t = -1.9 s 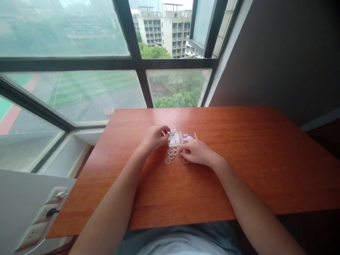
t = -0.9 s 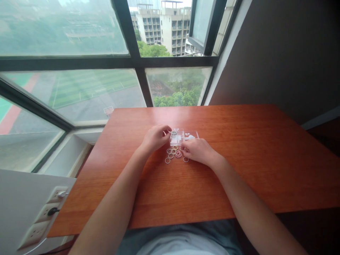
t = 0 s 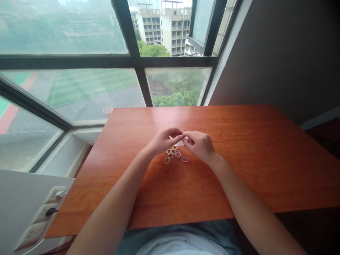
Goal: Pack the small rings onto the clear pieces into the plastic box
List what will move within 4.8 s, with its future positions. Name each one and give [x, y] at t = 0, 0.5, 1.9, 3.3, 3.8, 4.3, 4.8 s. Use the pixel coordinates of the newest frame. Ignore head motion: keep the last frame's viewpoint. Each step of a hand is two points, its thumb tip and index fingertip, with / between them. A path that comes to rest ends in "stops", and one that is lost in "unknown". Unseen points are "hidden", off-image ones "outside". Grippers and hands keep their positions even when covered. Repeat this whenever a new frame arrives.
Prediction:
small pale ring: [183, 135] [174, 131] hidden hidden hidden hidden hidden
small pale ring: hidden hidden hidden [178, 150] [184, 134] [183, 136] [173, 132]
left hand: [185, 136]/[185, 138] [173, 132]/[174, 132] [170, 134]/[169, 136] [169, 133]/[169, 134] [174, 135]/[175, 136] [181, 138]/[182, 138] [171, 131]/[172, 131]
right hand: [185, 139]/[182, 138] [189, 136]/[186, 135] [187, 143]/[181, 140] [181, 152]/[180, 153] [187, 135]/[187, 136] stops

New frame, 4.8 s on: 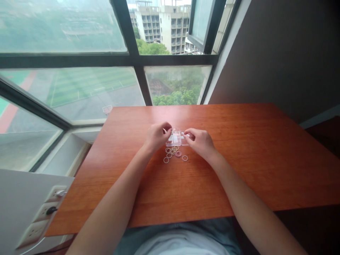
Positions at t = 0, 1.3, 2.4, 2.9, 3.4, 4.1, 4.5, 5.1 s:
small pale ring: hidden [173, 149] [180, 135] [181, 133] [174, 130] hidden hidden hidden
small pale yellow ring: hidden hidden hidden hidden hidden [169, 153] [168, 150] [178, 133]
left hand: [171, 130]/[171, 130] [169, 131]/[171, 131] [172, 132]/[175, 131] [178, 136]/[180, 136] [172, 132]/[176, 127] [169, 129]/[174, 126] [170, 129]/[174, 126] [173, 131]/[177, 129]
right hand: [186, 136]/[184, 135] [176, 153]/[174, 154] [184, 137]/[182, 137] [184, 137]/[182, 134] [184, 138]/[181, 135] [172, 157]/[171, 157] [173, 154]/[171, 154] [179, 137]/[179, 138]

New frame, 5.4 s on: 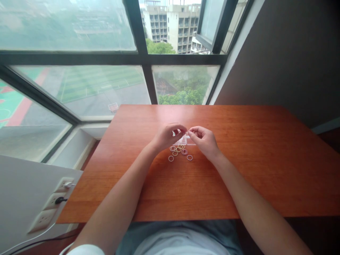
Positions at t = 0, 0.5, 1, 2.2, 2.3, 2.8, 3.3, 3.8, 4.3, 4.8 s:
small pale yellow ring: [188, 132] [178, 130] hidden hidden hidden hidden hidden hidden hidden hidden
small white ring: [171, 159] [171, 159] [171, 159] [174, 158] [175, 155] [186, 136] [188, 133] [187, 131] [185, 130] [177, 131]
left hand: [184, 133]/[187, 134] [176, 127]/[178, 127] [176, 128]/[179, 126] [176, 128]/[179, 126] [175, 128]/[179, 126] [184, 130]/[183, 134] [189, 138]/[190, 138] [188, 133]/[187, 133] [185, 132]/[185, 133] [175, 124]/[175, 124]
right hand: [188, 133]/[188, 135] [188, 134]/[188, 135] [187, 135]/[187, 136] [180, 161]/[178, 164] [181, 157]/[178, 160] [189, 137]/[187, 138] [189, 136]/[187, 135] [189, 136]/[187, 134] [189, 137]/[185, 131] [189, 138]/[184, 134]

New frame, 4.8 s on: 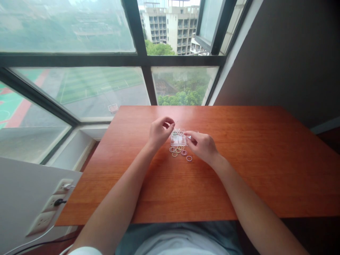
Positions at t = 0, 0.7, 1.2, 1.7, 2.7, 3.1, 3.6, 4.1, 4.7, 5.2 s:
small white ring: [172, 149] [172, 149] [175, 152] [184, 135] [186, 132] [178, 128] hidden hidden hidden hidden
small pink ring: hidden hidden hidden [176, 152] [176, 152] [176, 152] [176, 152] [176, 152] [178, 151] [186, 135]
left hand: [175, 125]/[175, 125] [174, 126]/[176, 124] [174, 127]/[176, 125] [176, 127]/[178, 126] [186, 132]/[185, 134] [176, 126]/[176, 128] [176, 128]/[178, 127] [175, 127]/[177, 126] [175, 127]/[178, 127] [181, 132]/[183, 132]
right hand: [188, 139]/[183, 135] [176, 152]/[174, 151] [178, 155]/[177, 155] [186, 139]/[184, 138] [189, 137]/[186, 136] [187, 138]/[186, 138] [187, 139]/[185, 138] [180, 154]/[177, 154] [179, 153]/[180, 154] [189, 137]/[188, 137]

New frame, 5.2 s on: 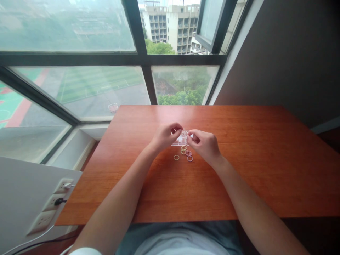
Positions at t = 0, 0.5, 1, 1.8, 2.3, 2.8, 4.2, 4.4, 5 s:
small pink ring: [186, 135] [188, 134] [183, 128] [178, 131] hidden hidden hidden hidden hidden
small yellow ring: [184, 149] [184, 149] [184, 149] [184, 149] [184, 149] [184, 148] [187, 134] [187, 133] [176, 132]
left hand: [182, 131]/[183, 132] [189, 134]/[188, 137] [182, 131]/[182, 131] [177, 130]/[178, 130] [176, 128]/[177, 129] [176, 129]/[177, 129] [182, 135]/[187, 135] [184, 135]/[187, 136] [173, 128]/[174, 128]
right hand: [189, 137]/[188, 137] [190, 137]/[188, 137] [188, 136]/[188, 136] [188, 137]/[187, 137] [186, 145]/[184, 146] [186, 148]/[184, 148] [190, 137]/[188, 135] stops

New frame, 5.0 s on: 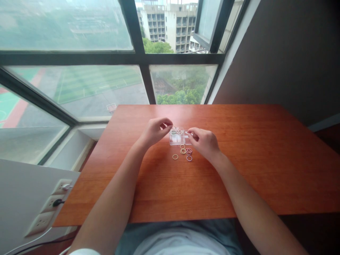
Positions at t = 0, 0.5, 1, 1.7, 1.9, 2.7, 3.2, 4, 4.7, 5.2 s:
small pale ring: hidden hidden [185, 148] [183, 146] [185, 138] [186, 134] [176, 131] hidden hidden hidden
left hand: [171, 127]/[173, 127] [171, 130]/[173, 131] [171, 130]/[173, 130] [172, 130]/[174, 131] [172, 131]/[174, 132] [185, 137]/[187, 139] [174, 131]/[175, 133] stops
right hand: [189, 135]/[188, 134] [189, 136]/[187, 135] [185, 150]/[183, 150] [185, 148]/[183, 147] [187, 140]/[186, 140] [188, 137]/[188, 136] [189, 136]/[188, 135] [185, 142]/[183, 141] [186, 149]/[184, 150] [183, 150]/[184, 150]

